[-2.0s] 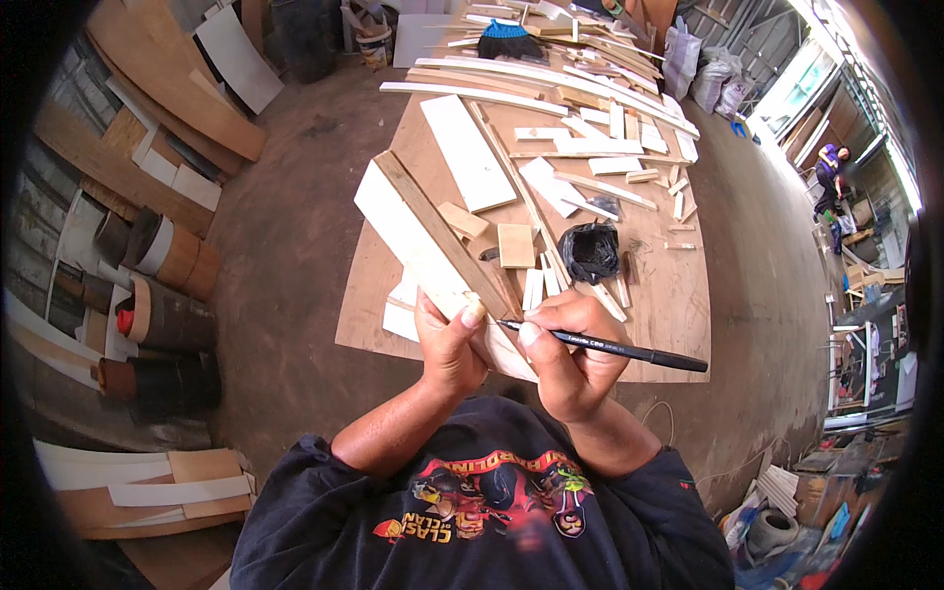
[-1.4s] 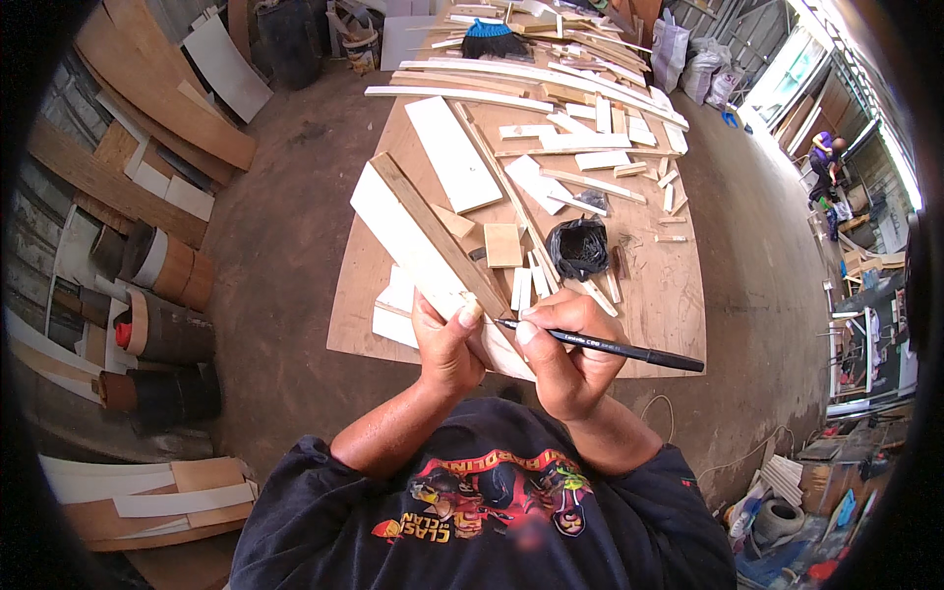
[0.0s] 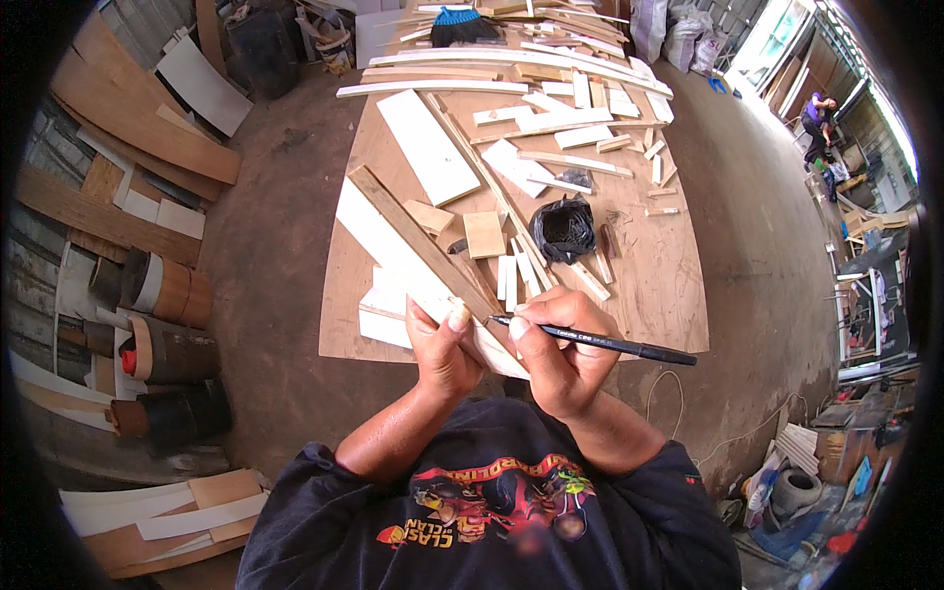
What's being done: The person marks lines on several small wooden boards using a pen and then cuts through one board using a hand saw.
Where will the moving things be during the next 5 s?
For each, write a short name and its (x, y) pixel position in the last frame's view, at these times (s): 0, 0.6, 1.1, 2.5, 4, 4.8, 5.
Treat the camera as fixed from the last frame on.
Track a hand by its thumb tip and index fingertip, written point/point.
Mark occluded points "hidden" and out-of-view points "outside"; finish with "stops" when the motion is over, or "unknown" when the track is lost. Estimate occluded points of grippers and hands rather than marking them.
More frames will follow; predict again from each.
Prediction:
black pen: (594, 339) (601, 340) (605, 345) (601, 344) (625, 231) (626, 368) (625, 371)
white-faced wooden board with small holes: (423, 267) (425, 269) (428, 273) (478, 266) (502, 335) (515, 351) (516, 350)
left hand: (463, 310)/(438, 265) (466, 314)/(441, 269) (466, 314)/(443, 277) (501, 347)/(505, 271) (475, 343)/(471, 292) (524, 355)/(504, 346) (526, 356)/(502, 346)
right hand: (522, 320)/(524, 319) (528, 319)/(530, 317) (533, 322)/(536, 322) (544, 326)/(552, 317) (570, 236)/(577, 248) (565, 345)/(570, 338) (564, 346)/(568, 342)

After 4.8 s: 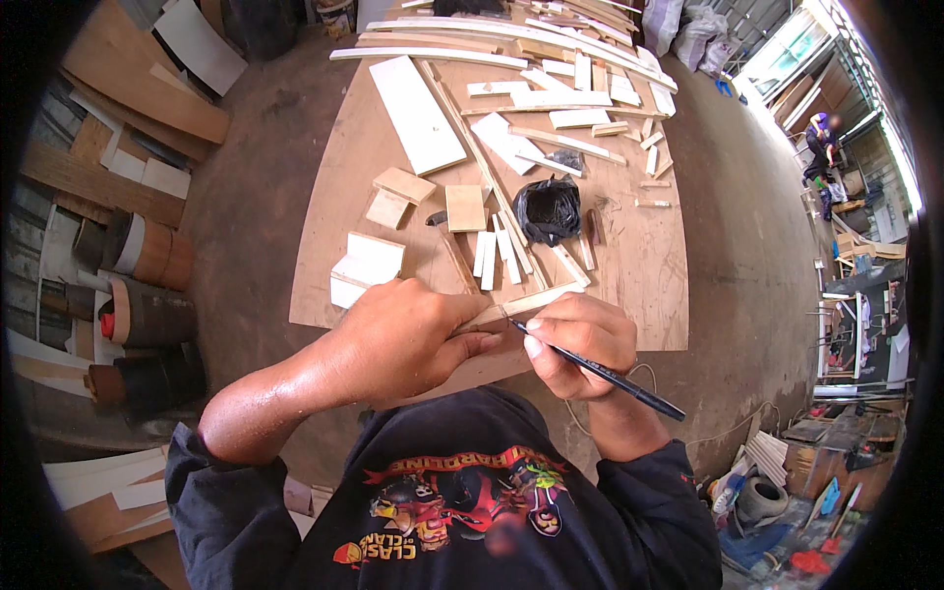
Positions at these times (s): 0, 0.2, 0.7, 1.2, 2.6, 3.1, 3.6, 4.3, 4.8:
black pen: (597, 369) (596, 371) (593, 369) (598, 370) (593, 369) (588, 363) (587, 358) (617, 303) (523, 372)
white-faced wooden board with small holes: (479, 336) (480, 336) (482, 335) (486, 335) (479, 342) (476, 338) (477, 336) (490, 299) (443, 282)
left hand: (488, 342)/(468, 330) (490, 343)/(465, 330) (493, 343)/(465, 331) (496, 344)/(464, 334) (490, 348)/(469, 332) (491, 342)/(463, 333) (491, 340)/(466, 329) (494, 311)/(489, 278) (389, 280)/(473, 246)
right hand: (532, 336)/(538, 329) (531, 337)/(536, 333) (530, 332)/(536, 330) (534, 334)/(539, 332) (528, 342)/(533, 339) (526, 339)/(530, 334) (525, 335)/(529, 333) (598, 253)/(584, 247) (507, 327)/(508, 303)

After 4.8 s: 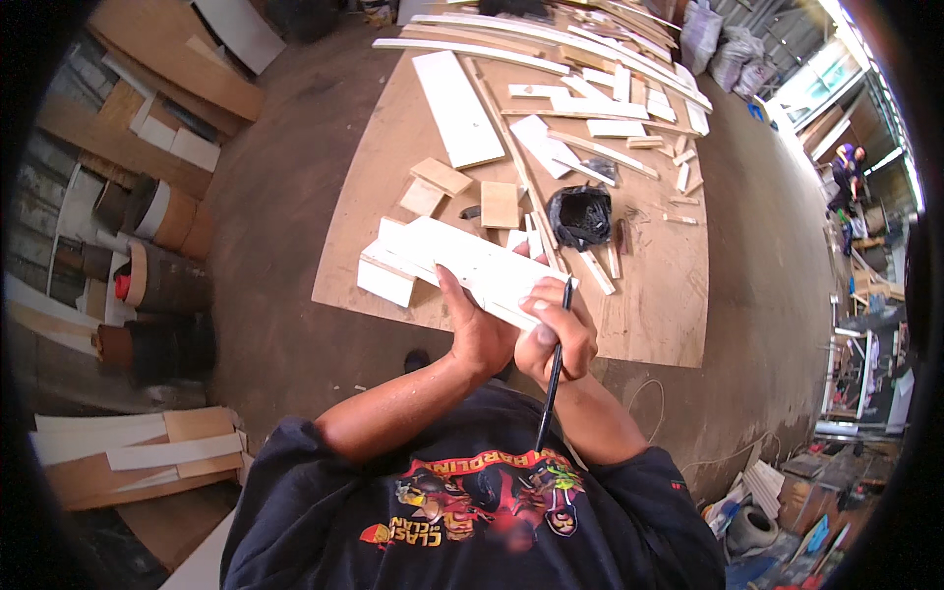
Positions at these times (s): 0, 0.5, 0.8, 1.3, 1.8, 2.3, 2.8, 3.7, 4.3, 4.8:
black pen: (555, 364) (583, 321) (582, 324) (579, 318) stops
white-faced wooden board with small holes: (481, 270) (468, 233) (474, 234) (476, 231) (480, 233) stops
left hand: (426, 264)/(509, 240) (412, 248)/(518, 227) (419, 246)/(520, 232) (428, 241)/(520, 231) (433, 239)/(526, 240) stops
right hand: (543, 318)/(546, 295) (511, 308)/(512, 302) (511, 311)/(511, 308) (510, 305)/(511, 301) stops

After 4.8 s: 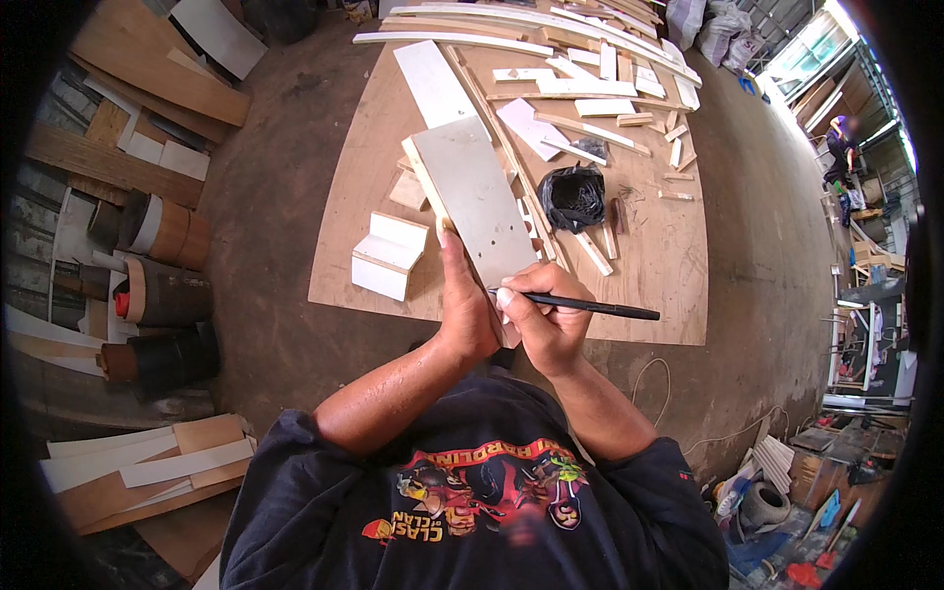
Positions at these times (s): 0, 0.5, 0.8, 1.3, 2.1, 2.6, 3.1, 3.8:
left hand: (428, 233)/(513, 222) (425, 232)/(512, 222) (428, 230)/(512, 222) (434, 229)/(513, 220) (441, 229)/(517, 220) (442, 230)/(520, 220) (442, 227)/(520, 220) (449, 226)/(516, 219)

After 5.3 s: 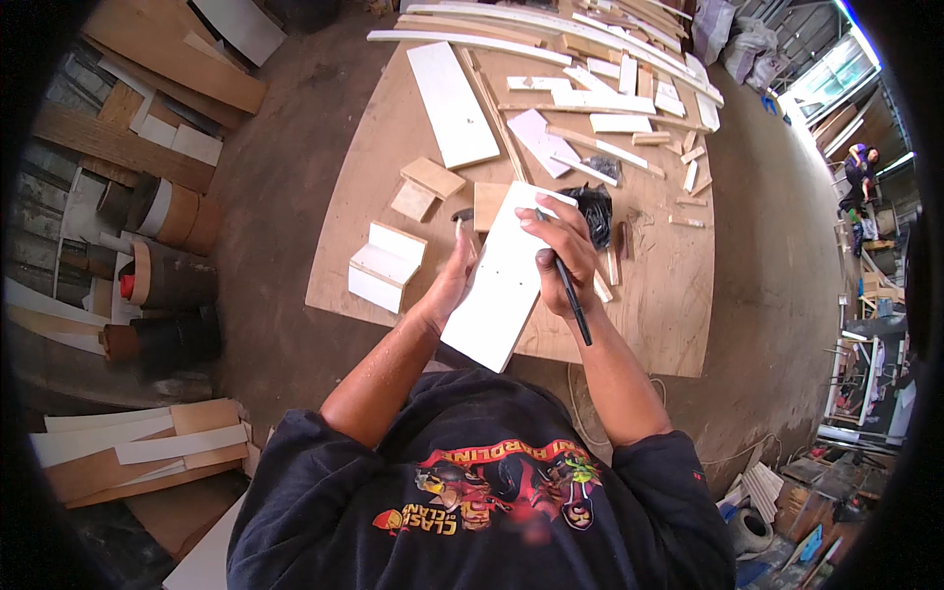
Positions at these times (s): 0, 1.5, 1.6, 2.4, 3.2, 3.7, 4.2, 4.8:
black pen: (565, 280) (510, 236) (513, 233) (523, 229) (508, 219) (409, 292) (379, 315) (398, 306)
white-faced wooden board with small holes: (504, 277) (424, 260) (424, 261) (407, 266) (397, 227) (278, 238) (255, 242) (267, 233)
left hand: (457, 227)/(513, 247) (424, 271)/(424, 264) (425, 272)/(424, 264) (422, 279)/(422, 267) (383, 251)/(406, 219) (250, 295)/(324, 202) (232, 306)/(301, 207) (247, 299)/(317, 205)
right hand: (542, 244)/(532, 224) (508, 260)/(519, 261) (511, 258)/(521, 257) (516, 233)/(527, 236) (463, 208)/(456, 197) (342, 292)/(336, 283) (316, 312)/(311, 304) (331, 301)/(328, 297)

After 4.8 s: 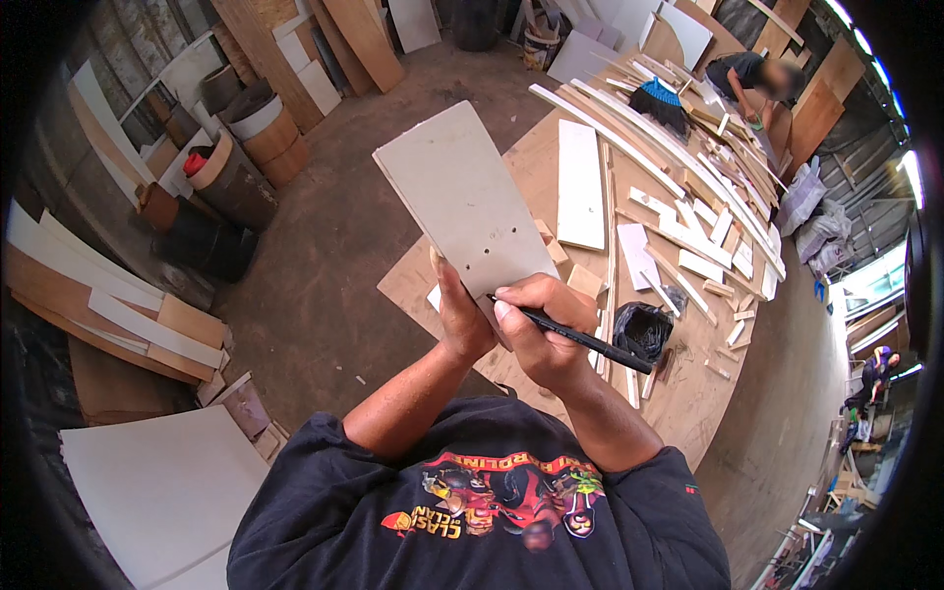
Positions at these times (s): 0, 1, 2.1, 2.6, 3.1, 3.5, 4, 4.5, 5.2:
black pen: (568, 332) (590, 324) (595, 323) (631, 294) (620, 289) (633, 274) (640, 299) (633, 294) (627, 292)
white-faced wooden board with small holes: (463, 214) (491, 212) (499, 220) (516, 254) (508, 258) (501, 238) (507, 233) (502, 227) hidden
left hand: (425, 257)/(505, 218) (451, 254)/(521, 217) (462, 252)/(527, 226) (483, 276)/(516, 244) (513, 259)/(487, 236) (490, 235)/(507, 214) (489, 229)/(529, 197) (478, 227)/(526, 195) unknown
right hand: (509, 302)/(507, 298) (533, 292)/(535, 289) (549, 293)/(549, 285) (619, 263)/(597, 257) (617, 260)/(589, 256) (614, 245)/(596, 245) (594, 261)/(595, 259) (587, 256)/(588, 255) (582, 256)/(584, 255)

